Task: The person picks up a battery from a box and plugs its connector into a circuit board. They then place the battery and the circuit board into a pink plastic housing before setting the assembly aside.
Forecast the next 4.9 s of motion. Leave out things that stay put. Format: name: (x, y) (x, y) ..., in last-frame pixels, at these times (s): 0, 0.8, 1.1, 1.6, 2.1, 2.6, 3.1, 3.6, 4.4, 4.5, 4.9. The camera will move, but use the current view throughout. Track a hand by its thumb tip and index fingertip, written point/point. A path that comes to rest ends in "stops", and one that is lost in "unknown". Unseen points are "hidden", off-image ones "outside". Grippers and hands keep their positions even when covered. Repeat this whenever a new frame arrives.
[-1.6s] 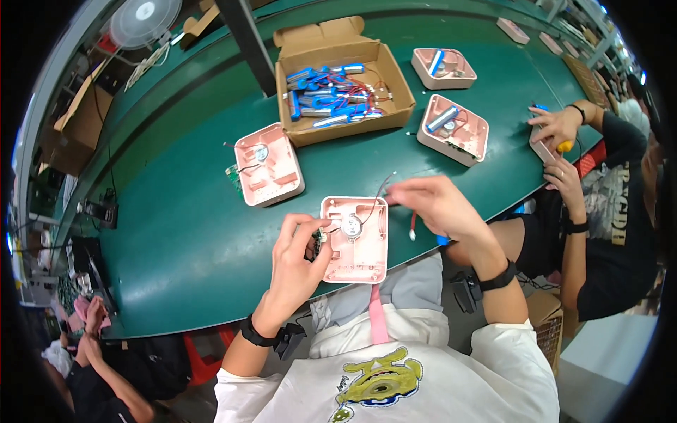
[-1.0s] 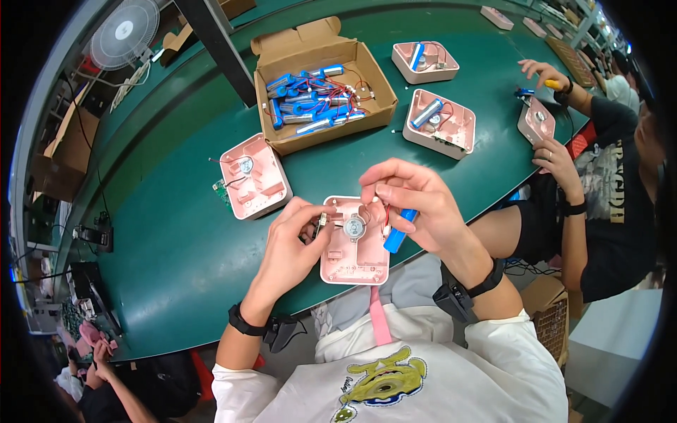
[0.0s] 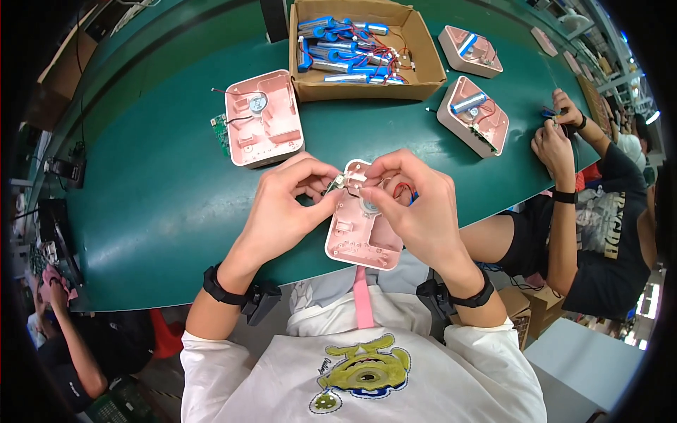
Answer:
blue battery with wire connector: (415, 197) (396, 199) (396, 199) hidden hidden hidden (440, 191) (440, 180) (442, 188) (424, 196) (415, 200)
right hand: (365, 189)/(373, 173) (361, 185)/(369, 174) (362, 185)/(369, 175) (363, 185)/(369, 177) (367, 183)/(366, 178) (367, 180)/(364, 174) (411, 128)/(423, 129) (429, 124)/(422, 130) (393, 176)/(395, 167) (381, 179)/(383, 171) (369, 176)/(365, 174)

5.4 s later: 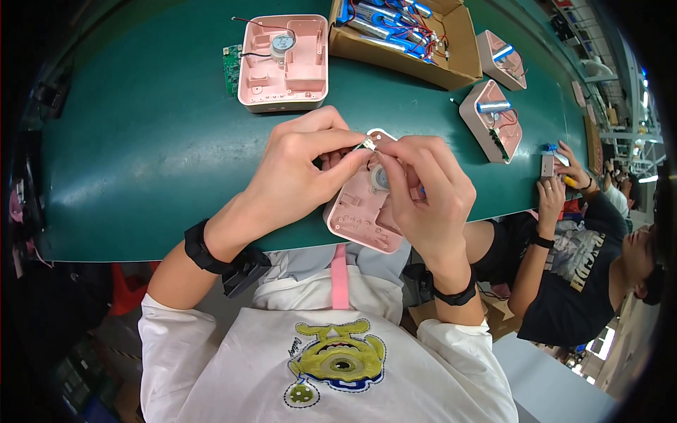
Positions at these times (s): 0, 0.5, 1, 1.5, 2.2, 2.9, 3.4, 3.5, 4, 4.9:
pink plastic housing: (366, 196) (366, 196) (366, 196) (365, 202) (453, 154) (479, 133) stops
pink plastic housing: (282, 62) (282, 62) (282, 62) (282, 62) (282, 62) (351, 172) (406, 171) stops
blue battery with wire connector: (425, 186) (413, 188) hidden hidden (474, 117) stops
green circuit board: (358, 149) (351, 160) (351, 154) (359, 193) (481, 139) stops
green circuit board: (232, 69) (232, 69) (232, 69) (232, 69) (232, 69) (289, 171) (312, 154) (327, 151) (344, 151) (358, 154)
left hand: (359, 156)/(368, 139) (360, 157)/(369, 138) (352, 159)/(366, 138) (341, 200)/(354, 160) (307, 125)/(326, 98) (333, 245)/(361, 233) (346, 146)/(346, 132) (360, 142)/(359, 128) (363, 147)/(366, 132) (368, 158)/(372, 140)
right hand: (386, 154)/(387, 145) (383, 152)/(385, 147) (383, 147)/(383, 144) (360, 186)/(377, 146) (438, 199)/(455, 153) (358, 159)/(360, 132) (449, 122)/(420, 112) (463, 126)/(433, 115) (428, 142)/(411, 135) (391, 154)/(396, 149)

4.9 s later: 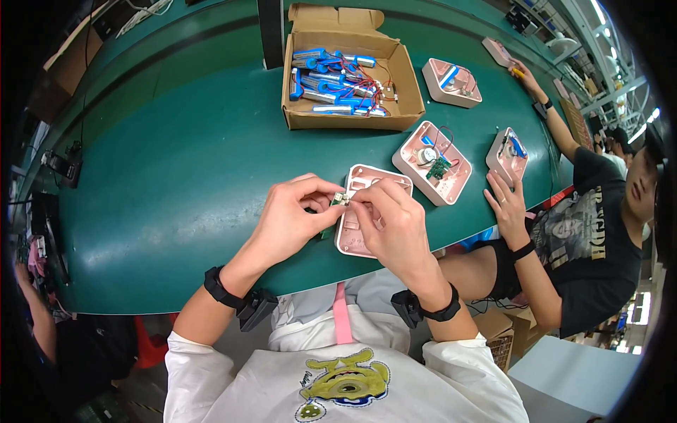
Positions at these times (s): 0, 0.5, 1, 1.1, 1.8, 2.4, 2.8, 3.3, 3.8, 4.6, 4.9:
blue battery with wire connector: hidden hidden hidden hidden hidden hidden hidden (384, 108) (372, 162) (384, 169) (379, 171)
green circuit board: (334, 208) (341, 201) (342, 195) (342, 194) (345, 201) (329, 195) (330, 197) (331, 200) (336, 197) stops
right hand: (356, 204)/(359, 199) (360, 206)/(359, 199) (362, 205)/(358, 199) (362, 206)/(358, 199) (360, 203)/(357, 201) (380, 146)/(383, 140) (356, 87)/(374, 94) (400, 71)/(387, 74) (404, 116)/(379, 101) (367, 188)/(368, 184) (353, 198)/(357, 196)

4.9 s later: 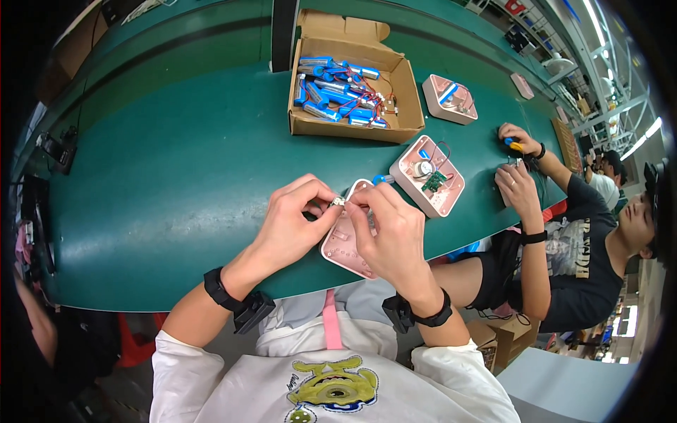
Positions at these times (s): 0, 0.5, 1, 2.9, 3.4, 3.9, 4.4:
blue battery with wire connector: (382, 180) (385, 181) (384, 176) (383, 181) (367, 179) (367, 171) (362, 179)
green circuit board: (335, 203) (336, 206) (336, 201) (338, 207) (353, 201) (356, 192) (332, 229)
left hand: (338, 207)/(333, 201) (336, 208)/(331, 201) (335, 207)/(330, 199) (337, 214)/(341, 204) (331, 201)/(340, 193) (342, 189)/(347, 179) (314, 212)/(306, 202)
right hand: (354, 206)/(358, 203) (352, 209)/(357, 208) (351, 206)/(356, 205) (356, 211)/(359, 209) (379, 188)/(372, 168) (367, 187)/(365, 158) (370, 195)/(365, 171)

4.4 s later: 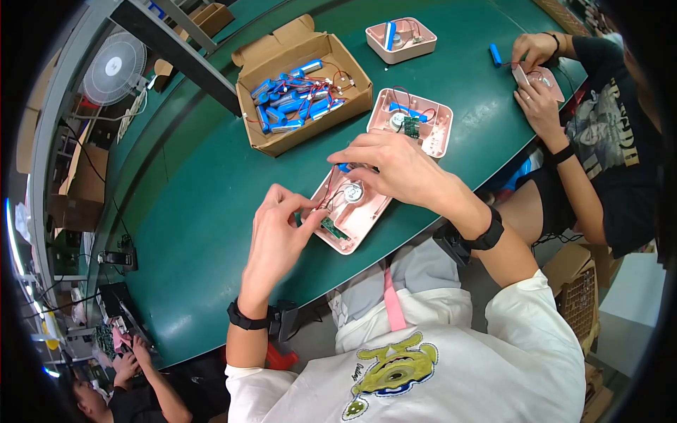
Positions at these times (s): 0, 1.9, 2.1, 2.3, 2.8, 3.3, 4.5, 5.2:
pink plastic housing: (350, 207) (350, 207) (350, 207) (352, 206) (348, 216) (357, 215) (369, 211) (367, 211)
blue battery with wire connector: (344, 166) (342, 174) (342, 174) (343, 171) (352, 195) (371, 178) hidden hidden
green circuit board: (326, 224) (334, 232) (334, 232) (334, 232) (314, 199) (329, 202) (346, 179) (337, 189)
left hand: (317, 214)/(309, 208) outside/(101, 397) (315, 249)/(277, 215) (354, 237)/(323, 201) (323, 207)/(324, 189) (335, 200)/(326, 191) (349, 178)/(348, 170) (344, 202)/(350, 164)
right hand: (356, 176)/(338, 159) (381, 283)/(368, 271) (400, 200)/(383, 183) (359, 167)/(337, 149) (365, 210)/(346, 190) (380, 188)/(366, 171) (379, 187)/(360, 181) (387, 189)/(374, 180)

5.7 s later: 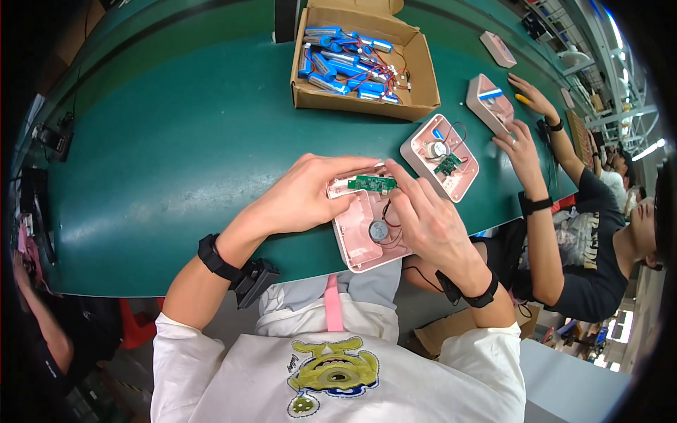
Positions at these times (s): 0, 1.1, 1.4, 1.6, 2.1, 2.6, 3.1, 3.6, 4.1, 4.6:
pink plastic housing: (372, 223) (359, 176) (366, 174) (364, 178) (361, 175) (370, 180) (367, 184) (364, 187) (372, 189) (342, 193)
green circuit board: (371, 184) (399, 146) (414, 146) (408, 150) (397, 145) (408, 153) (405, 155) (406, 157) (406, 157) (390, 157)
left hand: (353, 197)/(378, 162) (337, 209)/(350, 192) (347, 197)/(356, 189) (346, 205)/(355, 201) (345, 205)/(354, 198) (345, 207)/(352, 200) (347, 211)/(354, 201) (355, 208)/(361, 186) (351, 166)/(364, 164) (316, 153)/(341, 138)
right hand: (403, 208)/(403, 198) (413, 181)/(412, 155) (418, 186)/(421, 162) (412, 187)/(414, 163) (407, 183)/(408, 156) (414, 190)/(415, 166) (416, 191)/(417, 167) (415, 192)/(414, 168) (413, 191)/(415, 170) (391, 192)/(398, 167)

